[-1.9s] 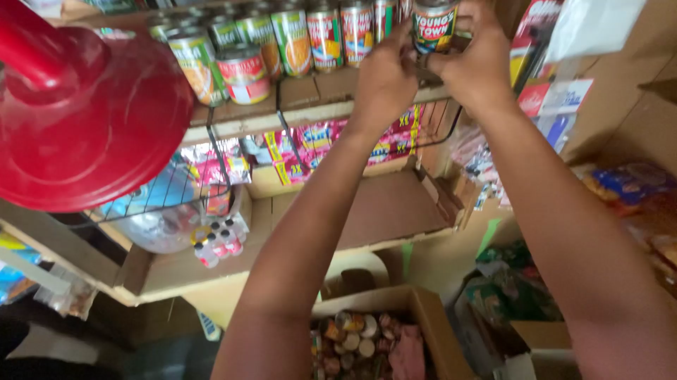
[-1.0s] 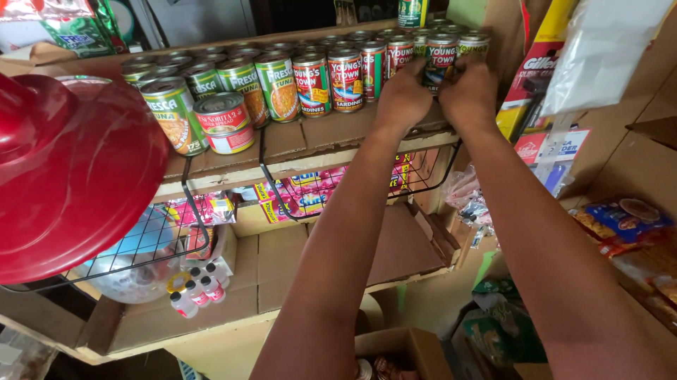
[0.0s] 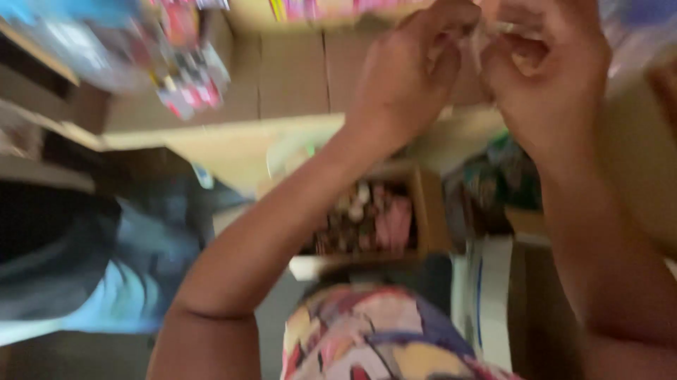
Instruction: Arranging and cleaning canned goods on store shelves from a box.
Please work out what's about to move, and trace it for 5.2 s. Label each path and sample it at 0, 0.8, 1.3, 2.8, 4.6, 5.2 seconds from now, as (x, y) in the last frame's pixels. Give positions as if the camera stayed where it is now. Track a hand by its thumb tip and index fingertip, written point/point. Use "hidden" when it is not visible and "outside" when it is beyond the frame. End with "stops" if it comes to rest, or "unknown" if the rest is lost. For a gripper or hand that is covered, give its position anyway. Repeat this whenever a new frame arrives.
red Young's Town sardine can: hidden hidden (357, 233) (460, 81) hidden hidden
pink cloth: (392, 222) (379, 248) (365, 223) (386, 231) (386, 231) (359, 242)
left hand: (454, 47)/(470, 10) (351, 264)/(350, 261) (367, 243)/(355, 220) (457, 119)/(479, 7) unknown
right hand: (494, 48)/(510, 9) (377, 258)/(378, 254) (365, 218)/(367, 223) (451, 140)/(469, 72) (493, 45)/(506, 36) (360, 245)/(356, 232)

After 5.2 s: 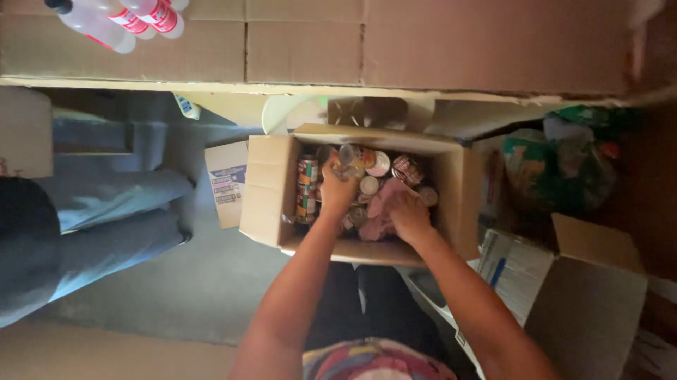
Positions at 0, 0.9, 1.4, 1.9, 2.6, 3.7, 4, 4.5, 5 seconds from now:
yellow and blue labelled can: (355, 158) (376, 215) (434, 289) outside outside outside stops
pink cloth: (383, 208) (392, 188) (414, 192) (397, 208) (397, 208) (397, 208) (397, 208) (370, 204) (374, 192)
left hand: (358, 176)/(333, 159) (379, 213)/(376, 181) (431, 244)/(413, 197) (486, 321)/(495, 173) outside outside (343, 139)/(349, 124) (352, 212)/(349, 185) (378, 209)/(371, 176)
right hand: (385, 220)/(383, 203) (395, 173)/(387, 172) (449, 180)/(432, 171) (496, 278)/(501, 184) outside outside (361, 139)/(354, 119) (375, 203)/(374, 199) (372, 196)/(375, 178)

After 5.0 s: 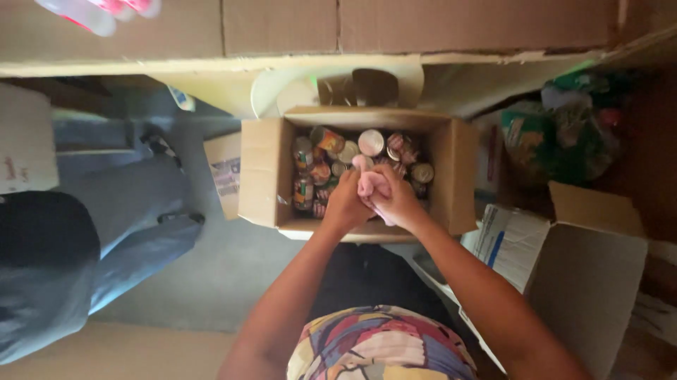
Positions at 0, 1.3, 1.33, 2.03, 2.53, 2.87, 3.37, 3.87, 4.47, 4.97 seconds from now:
green Young's Town sardine can: hidden (377, 188) (377, 186) (589, 73) hidden hidden hidden hidden hidden hidden
pink cloth: (371, 187) (412, 180) (413, 175) (439, 222) (439, 222) (439, 222) (439, 222) (439, 222) (385, 176) (369, 190)
left hand: (377, 203)/(366, 170) (351, 161)/(388, 160) (346, 159)/(385, 156) outside unknown
right hand: (370, 191)/(371, 172) (404, 176)/(411, 149) (405, 176)/(411, 151) (660, 220)/outside unknown

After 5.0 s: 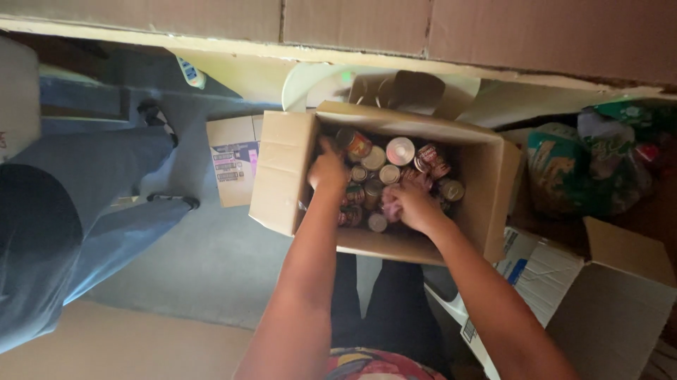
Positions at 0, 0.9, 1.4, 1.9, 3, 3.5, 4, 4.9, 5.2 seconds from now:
red sardine can with green stripe: (327, 150) (402, 204) (505, 159) hidden hidden hidden hidden hidden hidden
orange labelled can: (354, 145) (354, 145) (354, 145) (354, 145) hidden hidden hidden (346, 114) (357, 115)
pink cloth: (400, 198) (426, 181) (499, 221) outside outside outside outside (418, 177) (405, 162)
left hand: (344, 153)/(319, 136) (396, 171)/(398, 154) (503, 109)/(476, 114) unknown
right hand: (399, 205)/(386, 194) (427, 195)/(434, 164) (505, 219)/(527, 178) unknown

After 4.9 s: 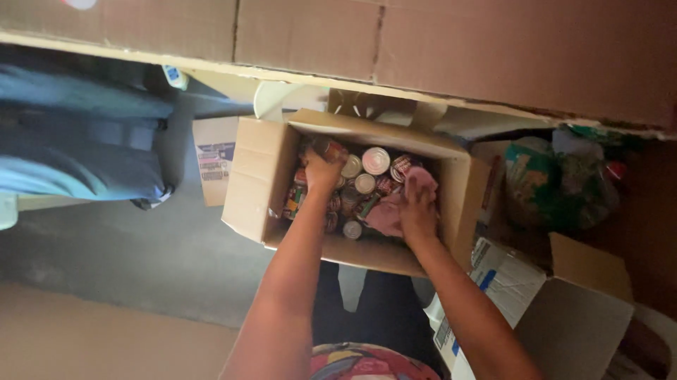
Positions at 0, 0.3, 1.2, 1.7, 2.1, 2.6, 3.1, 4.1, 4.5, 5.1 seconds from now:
orange labelled can: (329, 150) (340, 151) (357, 259) hidden hidden hidden hidden hidden hidden hidden
red sardine can with pull tab: (403, 168) (403, 168) (403, 168) (403, 168) (403, 168) (403, 168) (409, 173) (418, 179) (422, 204) (439, 304)
pink cloth: (399, 205) (385, 193) (394, 204) (420, 260) (420, 260) (420, 260) (420, 260) (425, 197) (451, 248) (460, 326)
left hand: (345, 154)/(309, 145) (350, 154)/(323, 145) (380, 228)/(372, 179) (428, 97)/outside outside outside (403, 189)/(414, 169) (417, 180)/(419, 179) (444, 242)/(445, 201) (459, 306)/(455, 243)
right hand: (401, 218)/(406, 183) (399, 203)/(406, 182) (395, 197)/(399, 183) (395, 95)/(440, 14) outside outside (413, 198)/(413, 175) (430, 185)/(436, 181) (438, 232)/(449, 210) (460, 263)/(477, 238)

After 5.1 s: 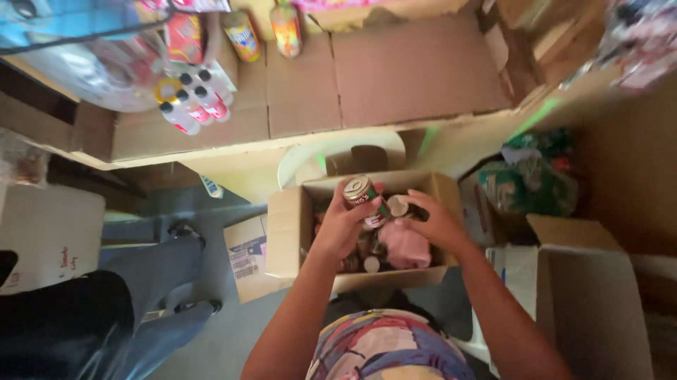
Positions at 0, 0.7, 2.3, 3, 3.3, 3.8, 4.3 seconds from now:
red sardine can with pull tab: (363, 199) (448, 164) hidden hidden hidden hidden hidden
pink cloth: (405, 244) (405, 244) (405, 244) (390, 259) (383, 234) (389, 231) (388, 198)
left hand: (376, 200)/(362, 174) (437, 171)/(479, 111) (477, 83)/(486, 68) (368, 254)/(366, 250) (372, 263)/(365, 259) (376, 249)/(364, 240) (377, 222)/(391, 224)
right hand: (403, 219)/(403, 198) (481, 181)/(464, 132) (505, 87)/(511, 81) (391, 264)/(391, 253) (387, 243)/(381, 230) (395, 239)/(394, 222) (397, 192)/(404, 196)

